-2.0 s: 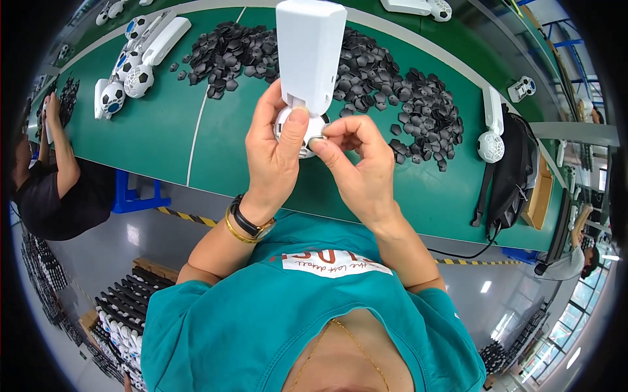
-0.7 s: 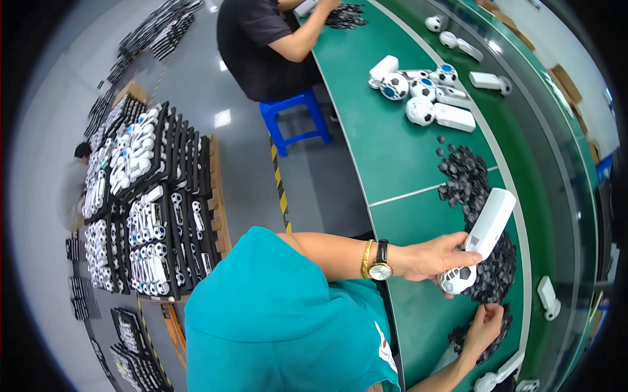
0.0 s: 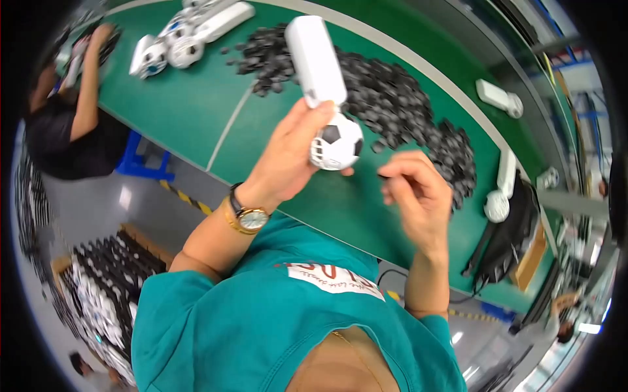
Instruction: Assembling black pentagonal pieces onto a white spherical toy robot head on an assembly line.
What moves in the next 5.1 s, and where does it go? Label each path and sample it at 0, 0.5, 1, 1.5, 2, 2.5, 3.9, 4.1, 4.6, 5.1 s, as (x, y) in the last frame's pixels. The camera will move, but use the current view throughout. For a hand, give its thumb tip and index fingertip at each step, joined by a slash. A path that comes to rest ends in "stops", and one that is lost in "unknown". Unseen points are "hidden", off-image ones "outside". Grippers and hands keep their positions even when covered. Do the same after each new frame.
white soccer-ball toy with handle: (325, 98) (344, 106) (334, 104) (333, 103) (333, 103) (342, 103) (339, 122) (349, 118) (334, 105) (335, 102)
black pentagonal piece: (383, 176) (384, 151) (381, 169) (379, 166) (381, 158) (363, 158) (362, 179) (368, 174) (354, 147) (348, 141)
left hand: (334, 103)/(348, 98) (346, 107)/(359, 109) (334, 105)/(347, 104) (333, 103)/(347, 104) (335, 101)/(349, 106) (342, 105)/(356, 106) (330, 129)/(355, 121) (340, 124)/(363, 119) (323, 106)/(348, 106) (326, 91)/(355, 103)
right hand: (394, 176)/(389, 168) (391, 156)/(388, 151) (399, 175)/(398, 165) (383, 172)/(385, 164) (378, 163)/(381, 159) (360, 163)/(373, 157) (359, 181)/(371, 155) (385, 155)/(389, 142) (426, 152)/(431, 149) (431, 154)/(431, 148)

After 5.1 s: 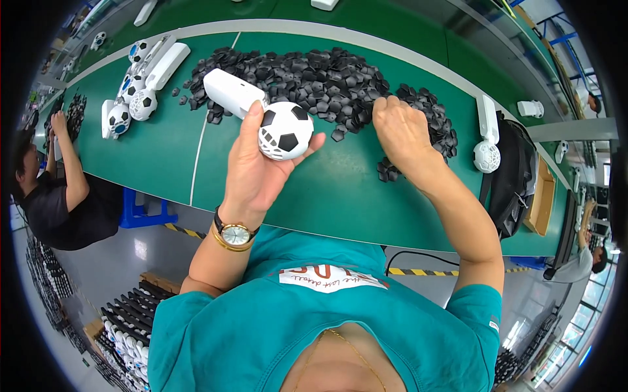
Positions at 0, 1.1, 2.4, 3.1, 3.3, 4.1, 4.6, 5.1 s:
white soccer-ball toy with handle: (261, 112) (283, 99) (290, 145) (300, 148) (305, 146) (319, 139) stops
black pentagonal piece: hidden hidden (388, 148) (378, 133) (376, 129) (324, 108) (322, 115) (328, 114)
left hand: (248, 106)/(281, 103) (252, 91)/(306, 81) (306, 149)/(291, 113) (312, 138)/(302, 120) (316, 134)/(307, 117) (326, 130)/(308, 103) (326, 129)/(308, 103) (329, 133)/(315, 109)
right hand: (389, 120)/(387, 114) (311, 138)/(332, 123) (396, 135)/(397, 126) (394, 145)/(393, 135) (383, 131)/(386, 125) (329, 113)/(335, 113) (329, 116)/(333, 116) (333, 115)/(340, 117)

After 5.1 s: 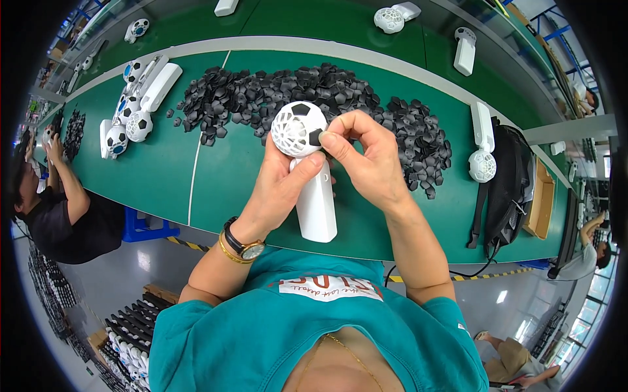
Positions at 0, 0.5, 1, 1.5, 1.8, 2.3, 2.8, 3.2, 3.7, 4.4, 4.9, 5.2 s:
white soccer-ball toy with handle: (308, 167) (307, 175) (310, 162) (320, 158) (358, 74) (355, 7) (383, 48) stops
white soccer-ball toy with handle: (396, 17) (396, 17) (396, 17) (396, 17) (396, 17) (455, 38) (429, 37) (288, 120) (249, 139) (215, 135) (233, 137) (240, 139)
black pentagonal piece: (316, 137) (320, 144) (317, 132) (320, 129) (377, 51) hidden hidden hidden hidden hidden hidden hidden
left hand: (318, 155)/(305, 129) (321, 163)/(310, 134) (323, 150)/(306, 123) (327, 147)/(311, 115) (371, 67)/(355, 41) (358, 19)/outside (370, 49)/(368, 45) (297, 130)/(312, 111) (264, 177)/(265, 139) (215, 164)/(231, 131) (226, 163)/(243, 133) (239, 159)/(253, 133)
right hand: (322, 137)/(329, 138) (330, 145)/(339, 136) (320, 139)/(329, 143) (321, 128)/(331, 101) (378, 52)/(384, 33) (434, 54)/(449, 37) (414, 61)/(430, 28) (348, 157)/(347, 122) (337, 157)/(337, 148) (361, 150)/(355, 142) (340, 157)/(339, 148) (325, 157)/(330, 151)

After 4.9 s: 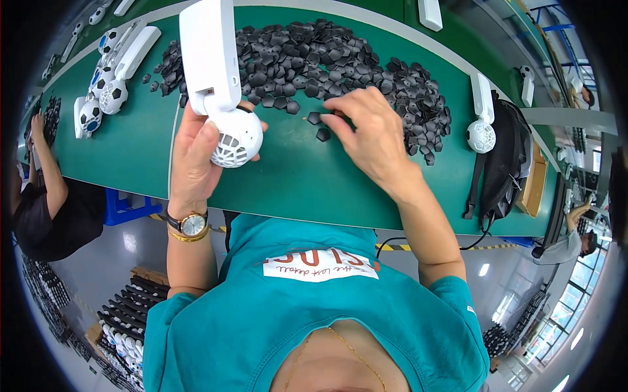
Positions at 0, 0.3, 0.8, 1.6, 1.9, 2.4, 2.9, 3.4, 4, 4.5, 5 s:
white soccer-ball toy with handle: (218, 86) (226, 90) (264, 92) (281, 101) (268, 117) (240, 99) (243, 97) (243, 95) (238, 98) (236, 115) (230, 108)
black pentagonal piece: (314, 118) (312, 117) (293, 148) (291, 161) (278, 181) (254, 154) (260, 131) (264, 117) (267, 117) (251, 148) (235, 126)
black pentagonal piece: hidden hidden hidden hidden hidden (335, 114) (336, 125) (315, 133) (285, 146) (267, 174) (252, 153)
left hand: (209, 121)/(228, 89) (223, 117)/(239, 89) (251, 112)/(269, 89) (273, 129)/(278, 104) (270, 156)/(261, 125) (235, 129)/(243, 103) (237, 109)/(256, 95) (235, 98)/(260, 90) (236, 102)/(258, 89) (220, 132)/(245, 117) (212, 113)/(235, 105)
right hand: (335, 116)/(336, 107) (319, 117)/(325, 110) (300, 148)/(301, 139) (295, 159)/(304, 147) (284, 175)/(294, 163) (343, 115)/(343, 106) (338, 121)/(333, 115) (303, 152)/(295, 133) (285, 148)/(298, 135) (275, 168)/(287, 156) (330, 132)/(329, 121)

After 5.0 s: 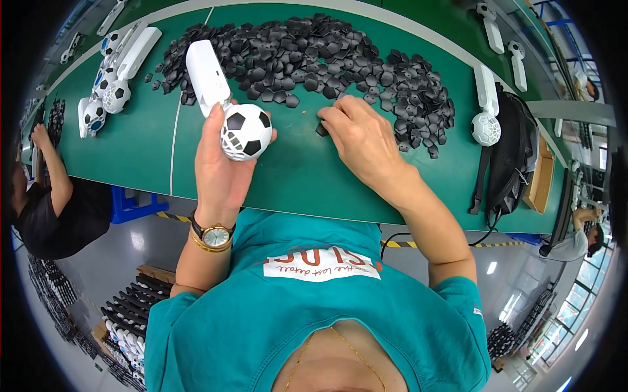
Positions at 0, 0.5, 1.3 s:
white soccer-ball toy with handle: (226, 102) (228, 99) (244, 92)
black pentagonal piece: (234, 122) (239, 102) hidden
black pentagonal piece: (252, 148) (262, 126) (273, 86)
left hand: (211, 109)/(235, 100) (213, 96)/(244, 87) (210, 80)/(271, 67)
right hand: (331, 125)/(329, 115) (349, 120)/(344, 110) (281, 125)/(299, 106)

